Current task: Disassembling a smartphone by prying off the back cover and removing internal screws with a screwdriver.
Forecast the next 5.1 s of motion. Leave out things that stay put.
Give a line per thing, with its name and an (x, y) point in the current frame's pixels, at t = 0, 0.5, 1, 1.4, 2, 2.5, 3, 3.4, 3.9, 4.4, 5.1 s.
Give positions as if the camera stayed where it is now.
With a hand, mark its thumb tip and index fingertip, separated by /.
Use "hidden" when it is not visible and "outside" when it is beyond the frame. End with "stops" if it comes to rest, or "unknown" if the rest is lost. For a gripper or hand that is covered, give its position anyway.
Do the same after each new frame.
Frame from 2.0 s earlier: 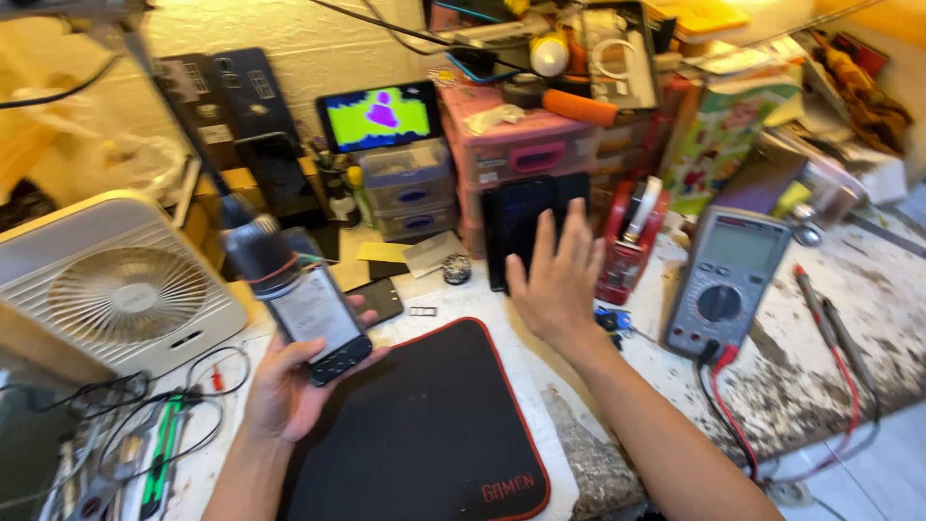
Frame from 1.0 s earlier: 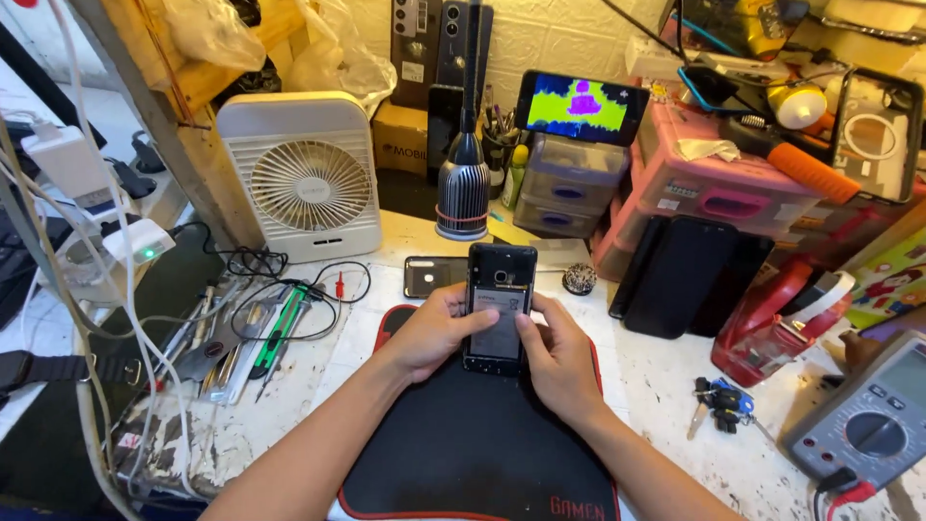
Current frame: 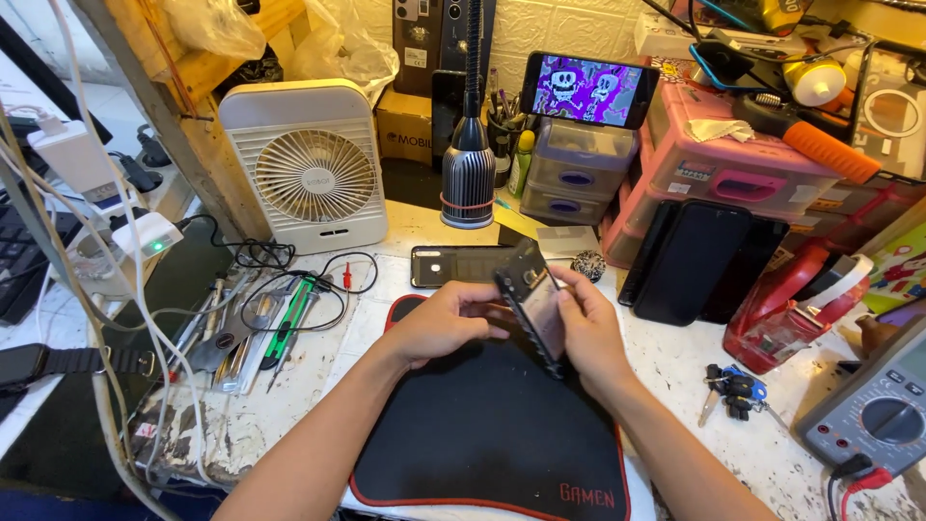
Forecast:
opened smartphone with exposed battery: (535, 307) (513, 363) (517, 371) (510, 368) (510, 366) (517, 368) (523, 369) stops
small precision screwdriver: (282, 360) (282, 360) (282, 360) (282, 360) hidden hidden (362, 229) (517, 304) (535, 318) (533, 310) (512, 311)
left hand: (502, 335)/(531, 299) (410, 258)/(423, 254) (407, 260)/(419, 257) (450, 293)/(459, 296) (322, 298)/(315, 290) (293, 308)/(283, 309) (363, 245)/(354, 245) (504, 306)/(515, 302) (510, 299)/(513, 280) (475, 318)/(472, 322) (484, 357)/(485, 337)
right hand: (565, 295)/(548, 271) (513, 397)/(512, 324) (510, 404)/(511, 336) (508, 404)/(502, 336) (508, 401)/(501, 338) (505, 400)/(510, 336) (514, 404)/(516, 334) (512, 373)/(518, 291) (536, 311)/(569, 253) (515, 315)/(528, 270) (501, 313)/(500, 289)

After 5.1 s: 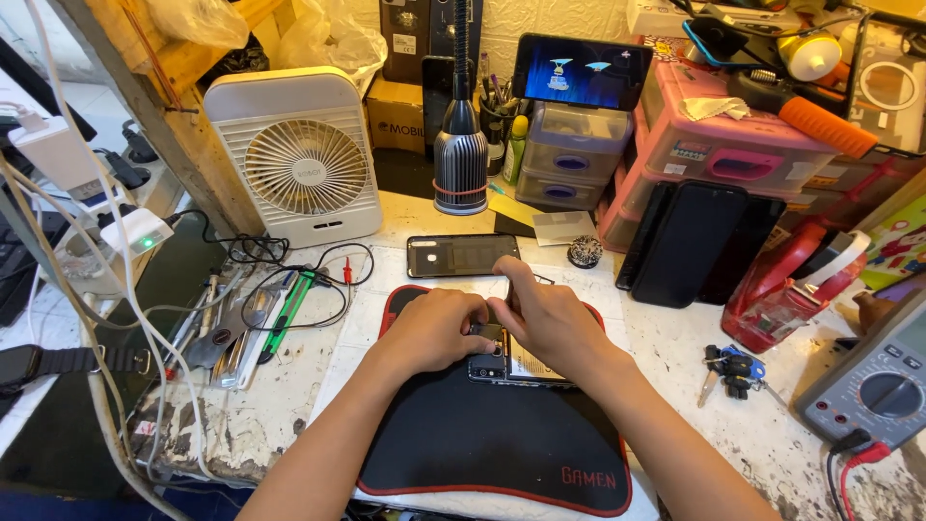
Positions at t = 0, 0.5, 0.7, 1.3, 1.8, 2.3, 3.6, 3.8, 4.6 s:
left hand: (482, 345)/(484, 324) (484, 348)/(485, 322) (485, 351)/(487, 325) (489, 351)/(488, 324) (488, 349)/(490, 324) (487, 350)/(489, 322) (495, 336)/(500, 322) stops
right hand: (498, 300)/(497, 276) (500, 307)/(494, 272) (503, 298)/(500, 273) (501, 306)/(505, 275) (506, 299)/(508, 273) (510, 305)/(509, 280) (511, 305)/(508, 275) (511, 298)/(515, 271) (511, 303)/(516, 273)

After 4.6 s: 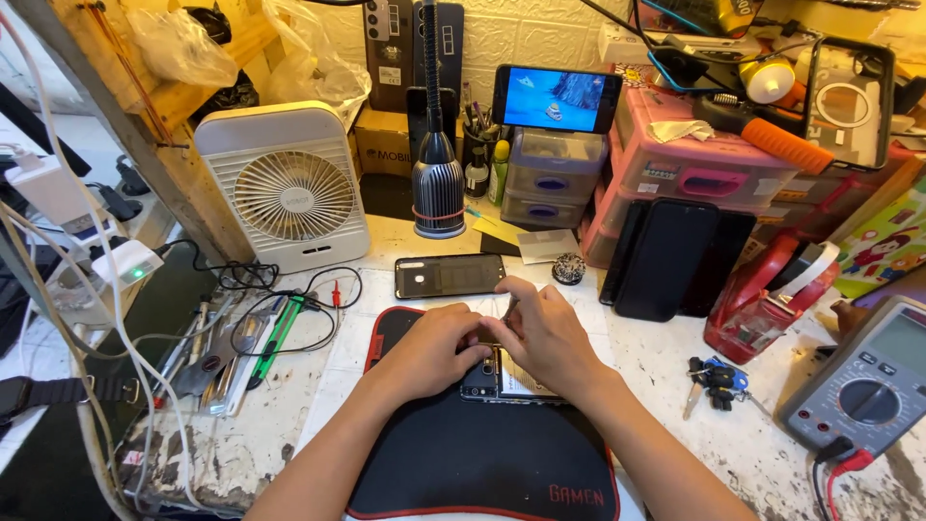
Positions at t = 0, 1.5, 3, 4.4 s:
small precision screwdriver: (508, 313) (488, 324) (478, 313) (482, 312)
left hand: (483, 352)/(486, 341) (444, 320)/(428, 343) (472, 402)/(446, 370) (450, 333)/(464, 324)
right hand: (496, 321)/(499, 291) (473, 326)/(478, 295) (465, 323)/(467, 292) (471, 317)/(468, 284)

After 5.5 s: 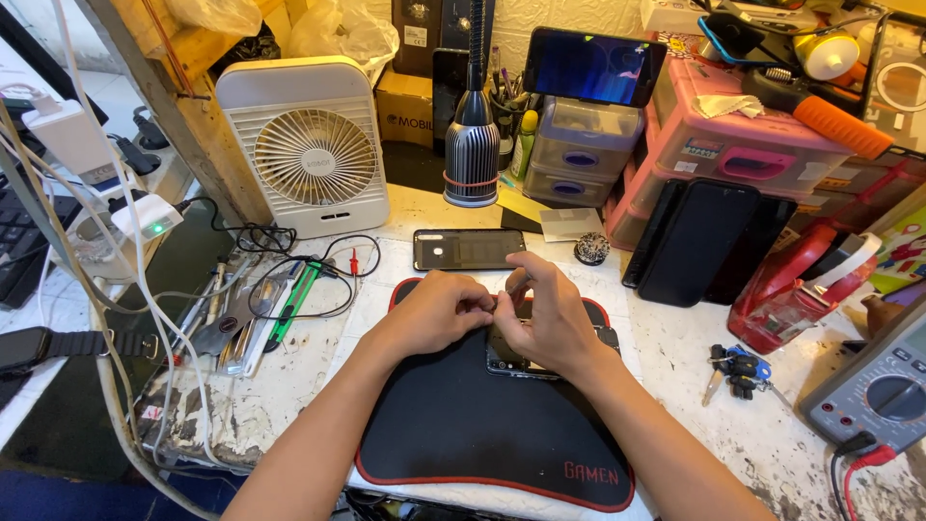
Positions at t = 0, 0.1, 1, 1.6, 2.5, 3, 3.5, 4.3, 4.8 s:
small precision screwdriver: (517, 294) (519, 292) (510, 286) (508, 289) (514, 308) (507, 315) stops
left hand: (486, 318)/(492, 318) (483, 317)/(489, 315) (480, 316)/(489, 314) (478, 318)/(487, 318) (459, 289)/(442, 312) (459, 292)/(442, 315) (460, 293)/(441, 314) (460, 282)/(441, 308) (468, 312)/(440, 315)
right hand: (505, 296)/(509, 260) (507, 293)/(514, 257) (507, 297)/(500, 255) (495, 297)/(495, 260) (499, 311)/(506, 280) (488, 315)/(501, 293) (493, 315)/(502, 289) (491, 319)/(499, 290) (492, 328)/(496, 292)

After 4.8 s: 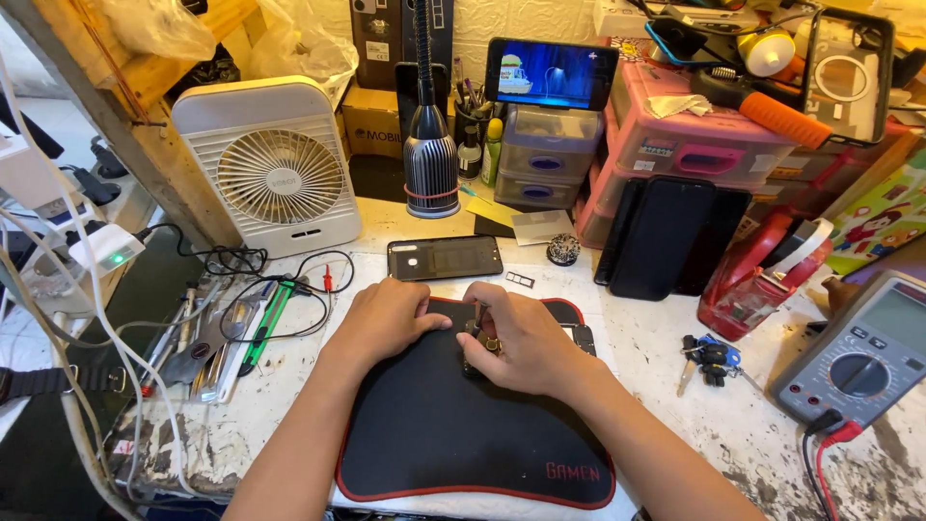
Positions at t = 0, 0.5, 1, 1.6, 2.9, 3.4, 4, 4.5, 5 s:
small precision screwdriver: (477, 321) (473, 323) (475, 321) (478, 318) (474, 315) (470, 320) (475, 315) (493, 311) (494, 318)
left hand: (443, 321)/(415, 326) (431, 296)/(413, 319) (448, 320)/(444, 325) (450, 318)/(445, 323) (461, 334)/(463, 335) (462, 335)/(466, 334) (464, 335)/(464, 336) (462, 346)/(472, 338) (443, 310)/(427, 324)
right hand: (467, 336)/(467, 300) (460, 333)/(459, 301) (463, 328)/(460, 305) (466, 323)/(463, 300) (466, 322)/(463, 296) (467, 330)/(459, 304) (468, 323)/(466, 293) (486, 319)/(486, 280) (479, 329)/(484, 295)

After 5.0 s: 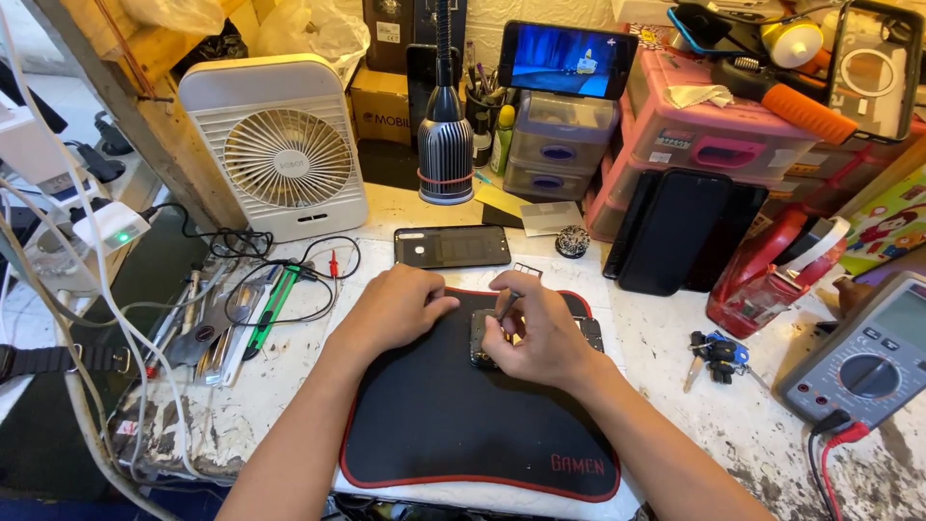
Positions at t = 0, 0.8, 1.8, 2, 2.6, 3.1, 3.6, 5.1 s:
small precision screwdriver: (502, 310) (486, 320) (478, 334) (476, 333) (478, 324) (473, 331) (476, 330) (481, 319)
left hand: (451, 300)/(433, 314) (444, 292)/(424, 317) (445, 293)/(426, 313) (445, 294)/(425, 317) (443, 279)/(420, 312) (440, 266)/(420, 306) (438, 275)/(424, 302) (469, 355)/(468, 348)
right hand: (487, 321)/(493, 286) (476, 331)/(474, 301) (465, 337)/(466, 321) (470, 334)/(459, 312) (474, 336)/(474, 307) (478, 343)/(469, 312) (468, 335)/(466, 310) (473, 329)/(473, 302)

